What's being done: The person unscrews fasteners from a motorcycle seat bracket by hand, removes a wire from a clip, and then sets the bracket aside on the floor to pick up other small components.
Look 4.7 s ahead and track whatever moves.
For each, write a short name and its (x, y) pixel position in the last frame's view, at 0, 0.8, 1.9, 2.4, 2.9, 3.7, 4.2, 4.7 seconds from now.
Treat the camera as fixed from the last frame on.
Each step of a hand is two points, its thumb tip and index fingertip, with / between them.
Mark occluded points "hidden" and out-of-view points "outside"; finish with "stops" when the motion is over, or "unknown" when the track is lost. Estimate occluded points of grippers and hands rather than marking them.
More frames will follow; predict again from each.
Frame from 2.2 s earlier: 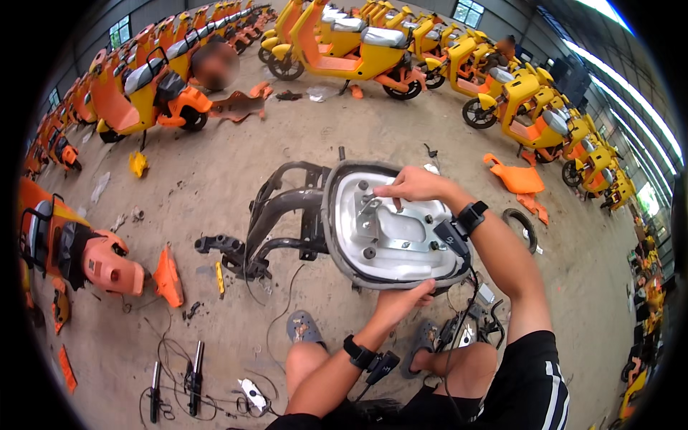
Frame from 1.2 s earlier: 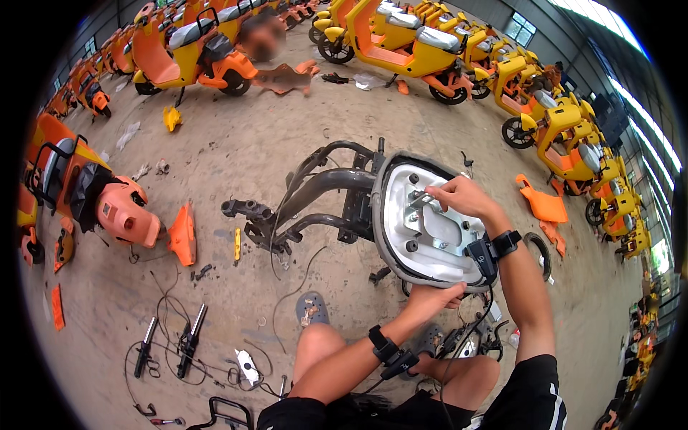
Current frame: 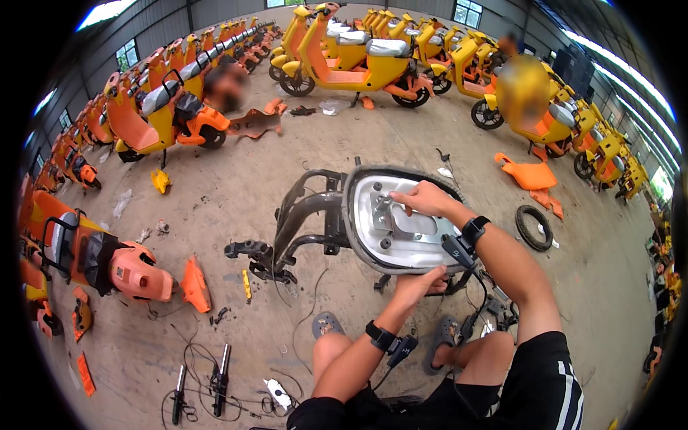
dark L-shaped socket wrench: (389, 200) (391, 203) (385, 166) (517, 234) (478, 237) (461, 225) (472, 237) (475, 239)
left hand: (443, 268)/(441, 270) (447, 271)/(445, 274) (439, 269)/(438, 270) (438, 272)/(436, 272) (422, 271)/(422, 272) (423, 270)/(424, 271) (426, 266)/(426, 271) (423, 272)/(425, 279)
right hand: (393, 194)/(413, 214) (392, 197)/(416, 202) (393, 163)/(408, 182) (515, 242)/(500, 249) (487, 242)/(476, 247) (464, 237)/(461, 234) (476, 245)/(464, 248) (478, 246)/(463, 242)

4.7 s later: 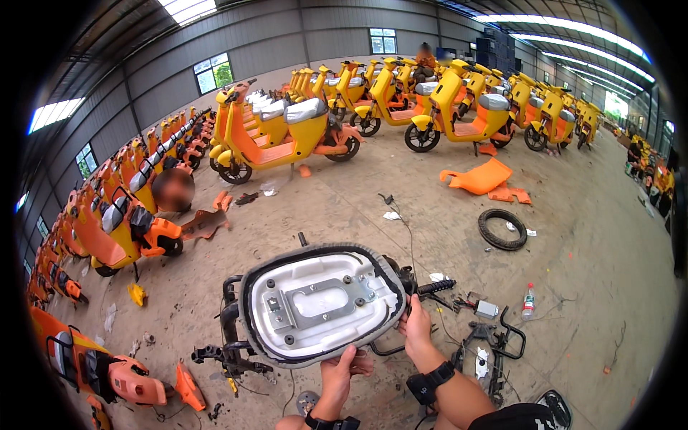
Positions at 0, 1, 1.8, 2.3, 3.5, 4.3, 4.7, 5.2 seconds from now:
dark L-shaped socket wrench: (411, 290) (406, 291) (409, 294) (418, 289) (426, 293) (425, 289) (418, 289) (401, 290)
left hand: (351, 348)/(361, 351) (346, 350)/(340, 341) (355, 342)/(353, 337) (352, 341)/(351, 334) (369, 336)/(372, 336) (381, 335)/(385, 338) (375, 326)/(390, 334) (350, 334)/(373, 343)
right hand: (416, 297)/(399, 298) (406, 297)/(394, 296) (410, 296)/(396, 295) (419, 296)/(404, 296) (431, 295)/(415, 295) (429, 296)/(414, 298) (417, 295)/(407, 295) (404, 299)/(403, 294)

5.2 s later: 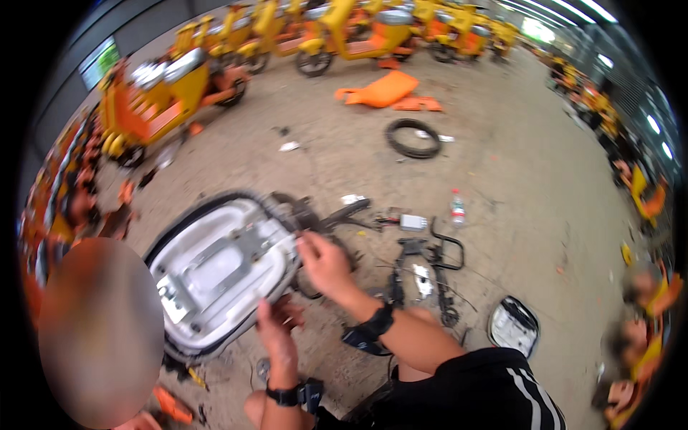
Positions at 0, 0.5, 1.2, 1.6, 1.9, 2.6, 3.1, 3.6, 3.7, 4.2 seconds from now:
dark L-shaped socket wrench: (297, 231) (298, 244) (298, 246) (298, 247) (299, 244) (306, 236) stops
left hand: (257, 299)/(289, 299) (246, 306)/(270, 300) (253, 304)/(267, 296) (254, 305)/(268, 298) (259, 303)/(278, 299) (273, 303)/(274, 289) (269, 303)/(274, 289) (269, 302)/(275, 296) stops

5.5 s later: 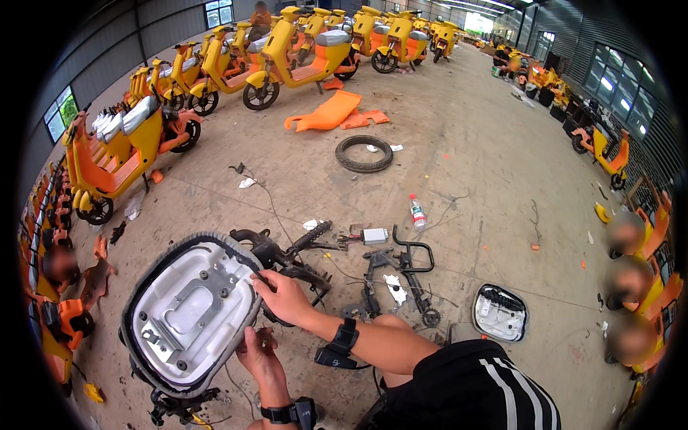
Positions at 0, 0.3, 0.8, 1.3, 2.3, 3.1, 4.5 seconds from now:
dark L-shaped socket wrench: (260, 277) (264, 276) (262, 279) (263, 279) (266, 272) (269, 269) (279, 283)
left hand: (247, 328)/(243, 324) (248, 324)/(246, 321) (246, 325)/(253, 319) (245, 324)/(250, 321) (266, 323)/(270, 325) (260, 327)/(262, 324) (271, 314)/(273, 309)
right hand: (257, 283)/(258, 276) (258, 282)/(257, 276) (258, 283)/(257, 277) (258, 282)/(258, 277) (261, 286)/(258, 280) (271, 281)/(268, 277) (266, 292)/(280, 298)

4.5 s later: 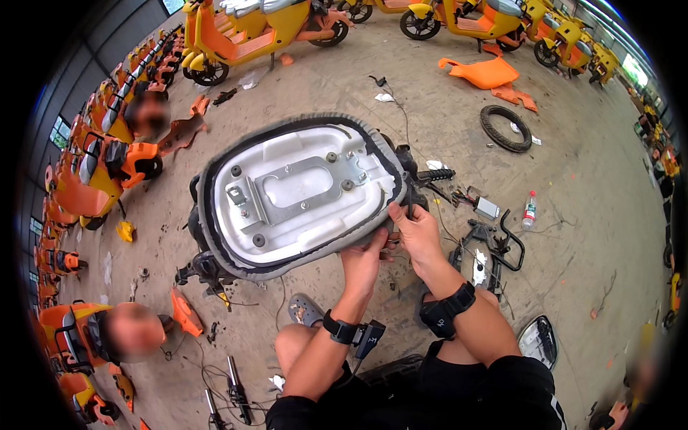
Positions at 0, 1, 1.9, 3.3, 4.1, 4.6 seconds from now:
left hand: (383, 229)/(385, 224) (370, 222)/(376, 219) (368, 230)/(379, 234) (366, 226)/(375, 231) (372, 225)/(375, 219) (368, 221)/(368, 218)
right hand: (394, 204)/(399, 218) (381, 201)/(396, 213) (385, 203)/(396, 208) (382, 220)/(389, 215) stops

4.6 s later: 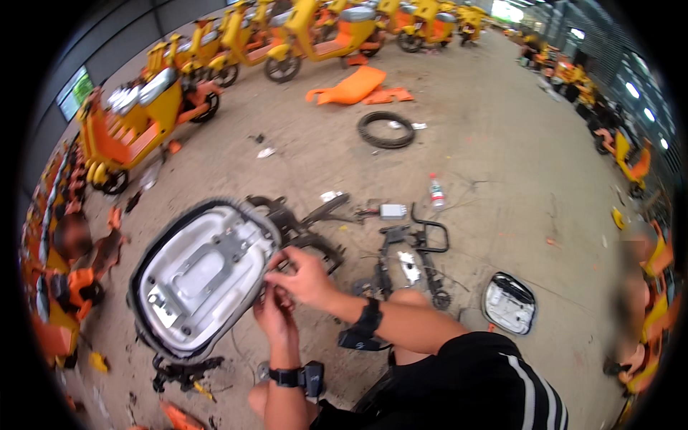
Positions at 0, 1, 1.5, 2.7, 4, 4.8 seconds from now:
dark L-shaped socket wrench: (279, 261) (266, 256) (270, 269) (277, 260) (211, 243) (225, 236)
left hand: (267, 282)/(267, 278) (261, 287)/(276, 302) (273, 286)/(283, 289) (266, 282)/(289, 284) (284, 274)/(301, 281) (276, 270)/(308, 275)
right hand: (269, 275)/(275, 269) (266, 278)/(266, 265) (271, 278)/(270, 267) (275, 274)/(275, 264) (215, 242)/(214, 239) (228, 237)/(233, 228)

